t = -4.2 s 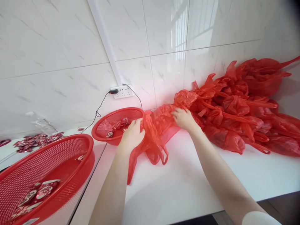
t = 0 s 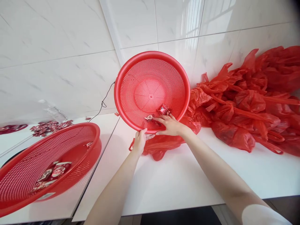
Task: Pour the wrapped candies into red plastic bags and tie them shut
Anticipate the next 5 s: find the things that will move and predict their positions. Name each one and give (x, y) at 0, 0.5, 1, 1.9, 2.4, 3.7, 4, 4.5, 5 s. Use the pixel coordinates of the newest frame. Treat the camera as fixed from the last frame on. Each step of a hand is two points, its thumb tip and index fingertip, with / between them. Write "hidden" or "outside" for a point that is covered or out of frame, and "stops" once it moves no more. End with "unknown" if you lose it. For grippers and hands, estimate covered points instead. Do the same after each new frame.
red plastic colander basket: (152, 92) (140, 89) (135, 86) (160, 92) (152, 91) (143, 88) (143, 88) (141, 81) (155, 78)
red plastic colander basket: (49, 165) (49, 165) (49, 165) (49, 165) (49, 165) (49, 165) (49, 165) (49, 165) (57, 160)
bunch of wrapped candies: (159, 113) (152, 114) (148, 111) (155, 125) (153, 128) (169, 140) stops
left hand: (147, 128)/(149, 126) (141, 126)/(142, 126) (139, 126)/(140, 124) (152, 130)/(152, 130) (145, 127)/(148, 127) (139, 126)/(140, 128) (139, 126)/(140, 127) (118, 126)/(123, 122) (119, 129)/(117, 128)
right hand: (157, 134)/(153, 118) (162, 122)/(158, 121) (159, 126)/(157, 124) (152, 130)/(149, 121) (154, 130)/(149, 127) (171, 132)/(167, 131) (162, 128)/(167, 131) (171, 100)/(170, 103) (173, 97)/(173, 102)

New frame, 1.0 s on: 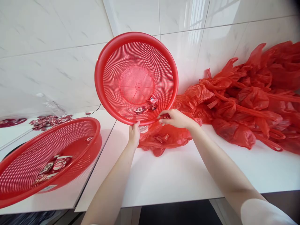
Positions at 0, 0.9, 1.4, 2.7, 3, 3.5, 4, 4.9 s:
red plastic colander basket: (136, 80) (162, 87) (153, 86) (144, 83) (144, 82) (142, 75) (158, 71) (42, 184)
red plastic colander basket: (50, 158) (50, 158) (50, 158) (50, 158) (50, 158) (50, 158) (58, 154) (129, 113)
bunch of wrapped candies: (149, 106) (156, 120) (154, 123) (169, 136) stops
left hand: (140, 121)/(140, 120) (153, 126)/(152, 126) (146, 123)/(148, 123) (140, 122)/(140, 124) (140, 122)/(140, 123) (119, 121)/(123, 117) (119, 124)/(117, 123) (137, 122)/(140, 125)
right hand: (160, 121)/(158, 120) (153, 126)/(149, 117) (155, 126)/(149, 122) (172, 128)/(167, 127) (163, 124)/(168, 127) (173, 95)/(171, 98) (176, 92)/(175, 98) (98, 160)/(104, 161)

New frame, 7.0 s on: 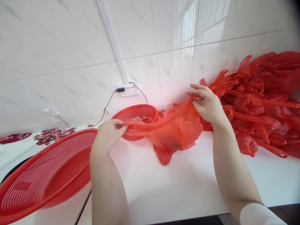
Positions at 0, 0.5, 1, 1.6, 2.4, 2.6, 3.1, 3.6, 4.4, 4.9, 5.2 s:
red plastic bag: (172, 133) (158, 137) (159, 144) (155, 143) (157, 145) (155, 143) (169, 140) (170, 143) (168, 147) (158, 148) (161, 139)
left hand: (127, 127)/(127, 126) (139, 114)/(137, 101) (165, 118)/(164, 124) (155, 118)/(162, 117) (155, 116)/(158, 122) (154, 114)/(159, 117) (155, 113)/(159, 115) (159, 115)/(163, 120) (159, 115)/(163, 119) (158, 117)/(162, 119) (155, 118)/(159, 124)
right hand: (194, 102)/(187, 94) (189, 100)/(189, 97) (167, 117)/(158, 109) (177, 105)/(177, 104) (161, 134)/(153, 121) (159, 136)/(156, 127) (162, 123)/(169, 130) (164, 124)/(165, 126) (163, 131)/(165, 129) (163, 113)/(167, 116) (167, 114)/(168, 112)

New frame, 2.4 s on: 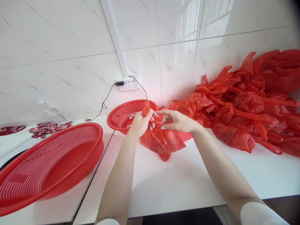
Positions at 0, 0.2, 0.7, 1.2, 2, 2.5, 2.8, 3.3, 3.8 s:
red plastic bag: (160, 137) (158, 136) (169, 134) (171, 137) (169, 141) (160, 142) (163, 133) (167, 134) (170, 131)
left hand: (156, 110)/(159, 117) (155, 108)/(160, 112) (156, 107)/(161, 109) (161, 109)/(164, 114) (160, 109)/(164, 113) (159, 111)/(163, 113) (156, 112)/(160, 119) (157, 124)/(156, 131) (158, 121)/(154, 118)
right hand: (162, 128)/(154, 116) (159, 130)/(156, 121) (163, 118)/(170, 125) (165, 119)/(166, 121) (164, 126)/(166, 124) (164, 107)/(168, 110) (168, 109)/(169, 107) (180, 110)/(180, 112) (180, 119)/(173, 119)

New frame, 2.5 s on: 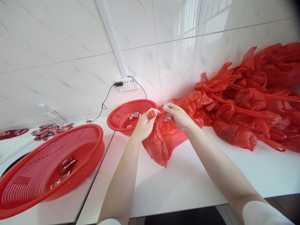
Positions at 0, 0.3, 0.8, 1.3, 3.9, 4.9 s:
red plastic bag: (158, 142) (163, 133) (167, 134) (168, 131) hidden hidden
red plastic bag: hidden hidden hidden hidden (175, 118) (168, 118)
left hand: (158, 112)/(162, 113) (155, 113)/(159, 119) (157, 124)/(156, 131) (157, 121)/(154, 118) (170, 133)/(165, 127) (160, 118)/(157, 118)
right hand: (163, 107)/(167, 110) (167, 108)/(168, 106) (180, 109)/(180, 111) (180, 118)/(172, 118) unknown

